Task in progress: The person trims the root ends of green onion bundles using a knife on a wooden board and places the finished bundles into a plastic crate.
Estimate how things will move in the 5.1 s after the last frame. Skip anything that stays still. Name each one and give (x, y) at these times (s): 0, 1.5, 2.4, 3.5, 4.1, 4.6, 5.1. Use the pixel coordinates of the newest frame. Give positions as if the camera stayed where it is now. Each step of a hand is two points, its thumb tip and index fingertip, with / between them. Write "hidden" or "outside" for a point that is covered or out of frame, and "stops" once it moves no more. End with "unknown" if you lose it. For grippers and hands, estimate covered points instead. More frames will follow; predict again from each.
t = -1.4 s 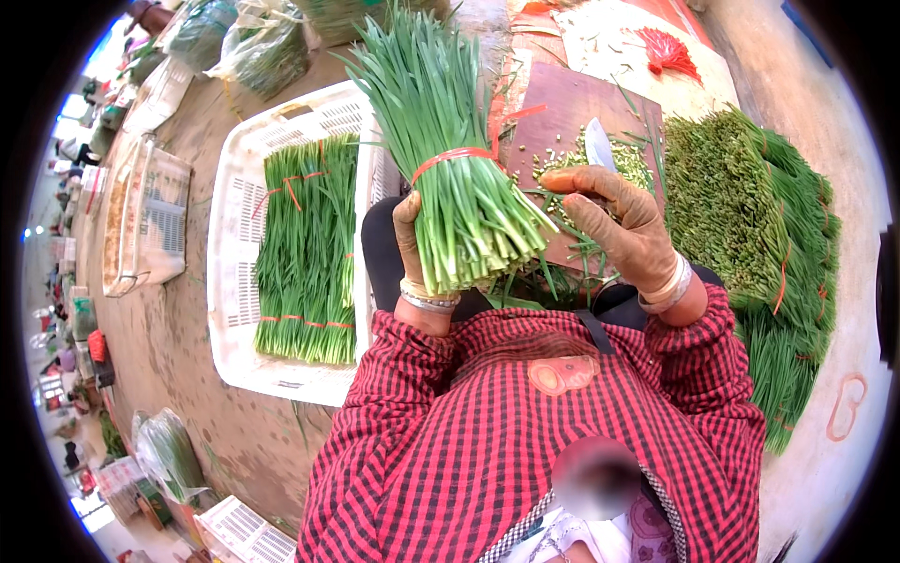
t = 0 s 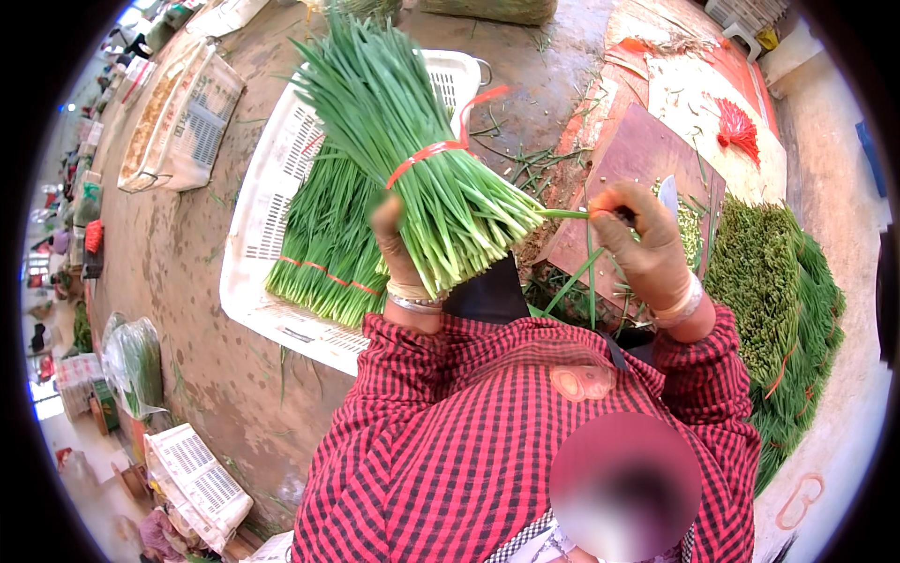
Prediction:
green onion bundle with red tie: (411, 148) (383, 196) hidden (387, 177) stops
green onion bundle with red tie: hidden hidden (751, 444) (793, 205) (614, 214) (610, 206) (595, 210)
knife with wooden handle: (668, 208) (668, 208) (668, 208) hidden (663, 237) (680, 245) (674, 261)
left hand: (386, 201)/(432, 164) (389, 206)/(356, 211) (543, 148)/(541, 118) (592, 257)/(602, 235) (609, 253)/(649, 200) (624, 250)/(639, 196) (618, 250)/(629, 203)
right hand: (596, 221)/(598, 213) (660, 311)/(664, 301) (736, 421)/(729, 416) (727, 278)/(770, 240) (668, 283)/(681, 275) (668, 284)/(670, 282) (660, 317)/(667, 311)

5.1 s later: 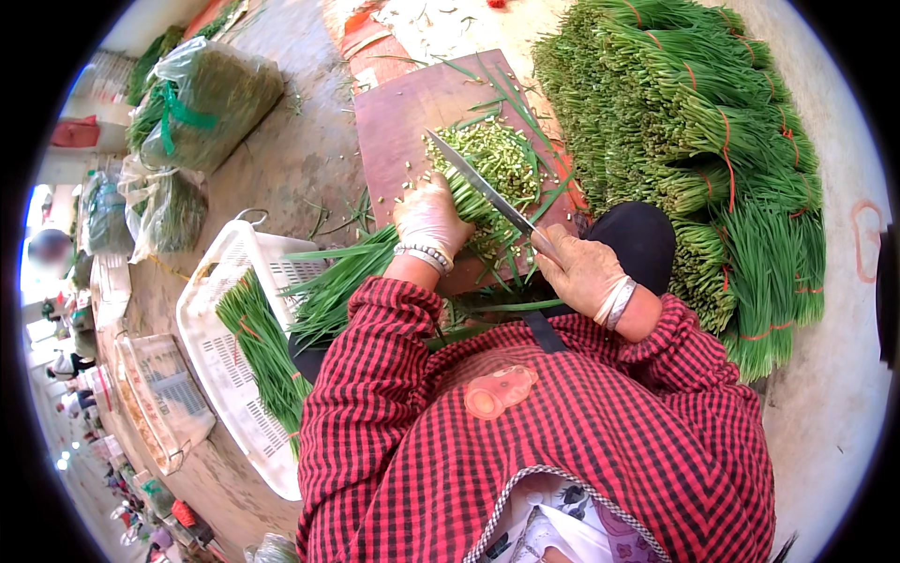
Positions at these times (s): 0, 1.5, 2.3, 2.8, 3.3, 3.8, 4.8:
green onion bundle with red tie: (394, 242) (439, 211) (361, 284) (342, 294) (340, 300) (335, 266) (365, 266)
knife with wooden handle: (499, 201) (472, 172) (469, 229) stops
left hand: (463, 230)/(432, 182) (445, 293)/(460, 230) (323, 262)/(348, 220) (305, 281)/(328, 251) (297, 292)/(311, 260) (348, 250)/(348, 230) (322, 247)/(346, 228)
right hand: (541, 258)/(548, 240) (491, 187)/(467, 203) (456, 279)/(446, 269) (429, 324)/(433, 314) (492, 367)/(498, 363) (404, 310)/(388, 208) (438, 273)/(432, 228)

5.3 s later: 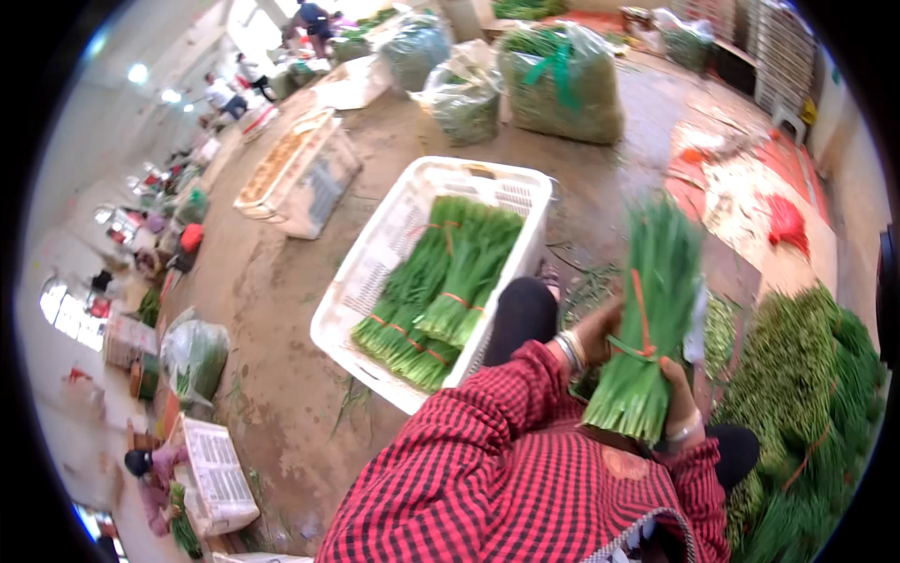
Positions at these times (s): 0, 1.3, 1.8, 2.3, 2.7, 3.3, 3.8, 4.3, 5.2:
green onion bundle with red tie: (647, 324) (649, 319) (639, 325) (624, 328) (624, 326) (627, 319) (618, 317) (638, 306) (579, 277)
left hand: (633, 309)/(647, 313) (651, 294)/(647, 272) (624, 280)/(629, 285) (607, 275)/(615, 277) (605, 275)/(613, 275) (617, 276)/(617, 267) (599, 269)/(606, 268) (611, 240)/(618, 244) (553, 263)/(604, 278)
right hand: (667, 357)/(633, 352) (683, 303)/(692, 285) (688, 331)/(693, 316) (695, 333)/(693, 327) (693, 349)/(707, 318) (644, 317)/(653, 323) (647, 317)/(641, 323) (635, 350)/(637, 330) (640, 386)/(636, 390)

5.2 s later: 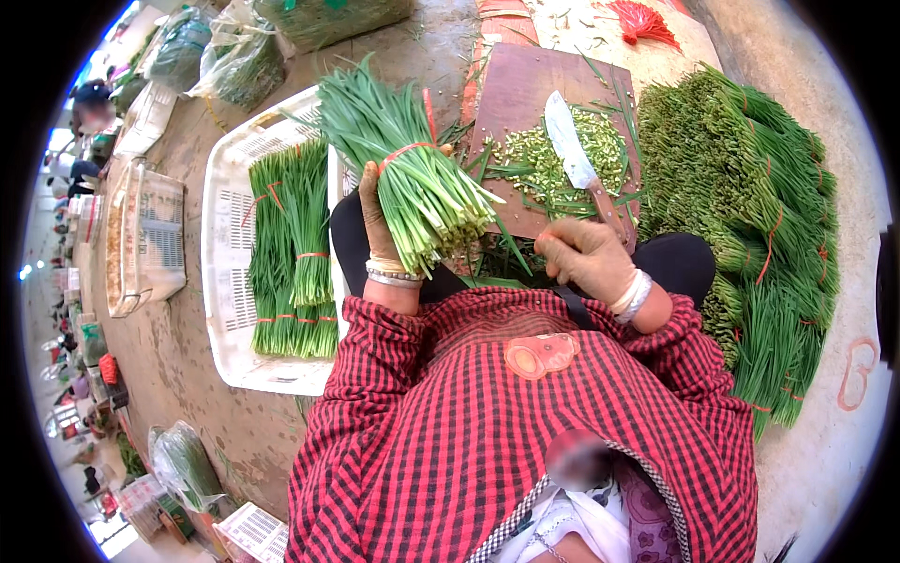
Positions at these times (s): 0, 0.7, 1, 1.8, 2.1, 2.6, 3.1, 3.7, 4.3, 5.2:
green onion bundle with red tie: (404, 162) (407, 160) (410, 153) (403, 155) (414, 161) (404, 161) (414, 165) (412, 166) (419, 163) (491, 164)
left hand: (363, 164)/(436, 147) (371, 167)/(448, 153) (371, 169)/(455, 154) (383, 172)/(439, 147) (390, 177)/(448, 163) (368, 186)/(438, 150) (386, 186)/(451, 153) (389, 186)/(446, 155) (396, 189)/(444, 162) (473, 181)/(483, 173)
right hand: (539, 248)/(537, 252) (508, 207)/(500, 176) (492, 204)/(484, 184) (474, 243)/(468, 228) (484, 248)/(485, 245) (519, 222)/(513, 207) (482, 224)/(480, 208) (498, 218)/(502, 226) (494, 225)/(505, 231) (503, 198)/(497, 187)

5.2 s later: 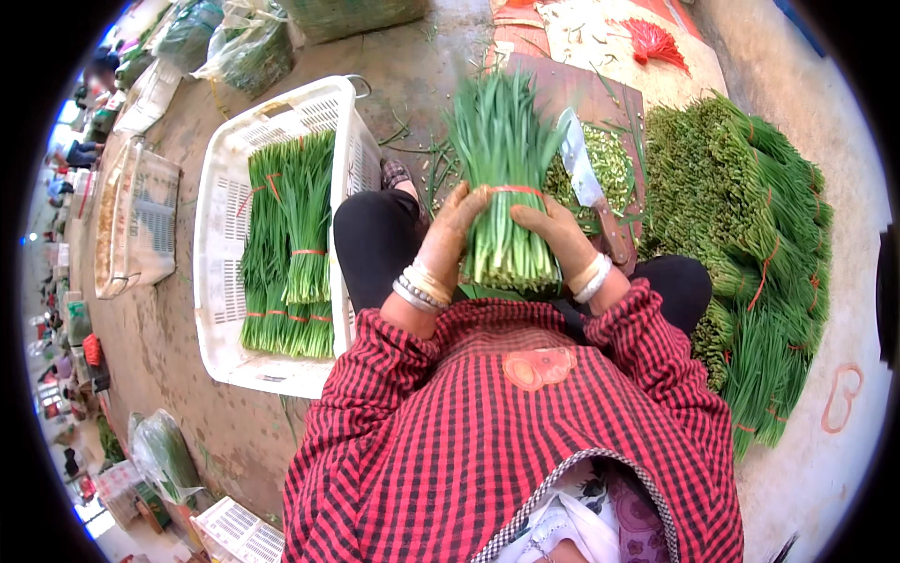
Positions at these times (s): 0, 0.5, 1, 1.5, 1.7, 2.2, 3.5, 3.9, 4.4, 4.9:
green onion bundle with red tie: (503, 176) (478, 179) (519, 194) (463, 184) (440, 143) (248, 259) (285, 225) (280, 233) stops
left hand: (486, 191)/(494, 183) (475, 171)/(481, 162) (477, 177)/(496, 174) (426, 158)/(476, 151) (442, 187)/(450, 162) (241, 269)/(275, 227) (305, 232)/(283, 242) (298, 239)/(279, 249) (330, 199)/(328, 195) (347, 192)/(342, 189)
right hand: (514, 211)/(506, 199) (490, 207)/(491, 171) (559, 169)/(561, 145) (509, 209)/(483, 212) (478, 185)/(468, 162) (379, 265)/(365, 210) (394, 316)/(386, 320) (403, 325)/(396, 328) (403, 321)/(383, 321) (411, 327)/(384, 320)

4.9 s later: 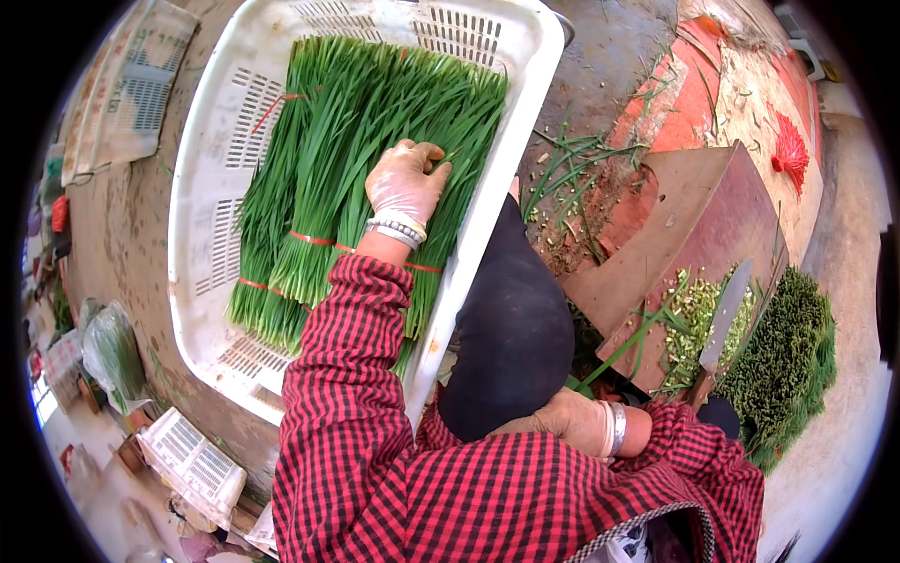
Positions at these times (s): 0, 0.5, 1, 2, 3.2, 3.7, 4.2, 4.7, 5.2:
green onion bundle with red tie: (783, 454) (783, 454) (783, 454) (783, 454) (783, 454) (783, 454) (785, 420) (778, 484) (649, 533)
knife with wooden handle: (716, 341) (716, 341) (716, 341) (716, 341) (716, 341) (716, 341) (716, 341) (716, 341) (708, 311)
left hand: (443, 165)/(436, 156) (445, 168)/(433, 156) (439, 162)/(429, 157) (436, 155)/(428, 153) (586, 271)/(603, 204) (617, 358)/(616, 316) (634, 392)/(635, 350) (730, 451)/(772, 403) (693, 425)/(738, 356)
right hand: (521, 457)/(486, 433) (521, 460)/(484, 434) (517, 455)/(485, 431) (521, 456)/(485, 433) (682, 393)/(687, 368) (747, 428)/(770, 426) (758, 376)/(791, 375) (804, 446)/(825, 437) (676, 358)/(702, 331)

